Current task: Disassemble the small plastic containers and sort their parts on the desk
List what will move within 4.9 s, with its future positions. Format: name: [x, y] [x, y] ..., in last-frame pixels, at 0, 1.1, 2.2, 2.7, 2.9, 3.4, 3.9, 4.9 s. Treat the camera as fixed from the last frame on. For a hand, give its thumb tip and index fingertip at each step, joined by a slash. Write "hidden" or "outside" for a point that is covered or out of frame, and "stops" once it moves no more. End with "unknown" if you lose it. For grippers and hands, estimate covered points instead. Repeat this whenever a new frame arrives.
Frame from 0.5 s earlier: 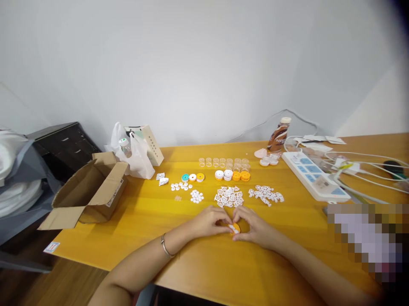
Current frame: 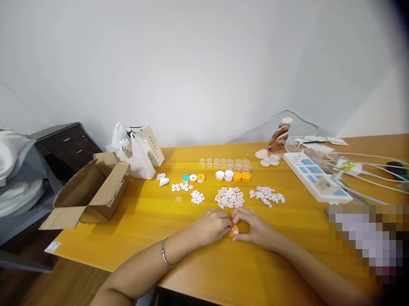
left hand: [233, 229]/[231, 227] [197, 199]/[195, 202] [233, 231]/[234, 221] [234, 233]/[232, 230] [233, 233]/[232, 231] [198, 198]/[198, 198] [194, 197]/[192, 198] [228, 230]/[228, 228]

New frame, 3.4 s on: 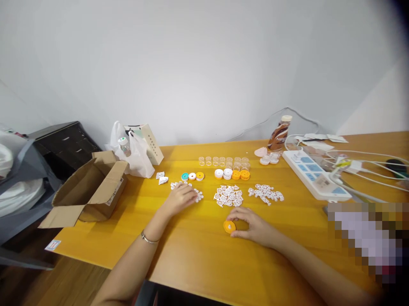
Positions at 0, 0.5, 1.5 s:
left hand: [197, 197]/[197, 197] [193, 196]/[191, 196] [227, 228]/[226, 226]

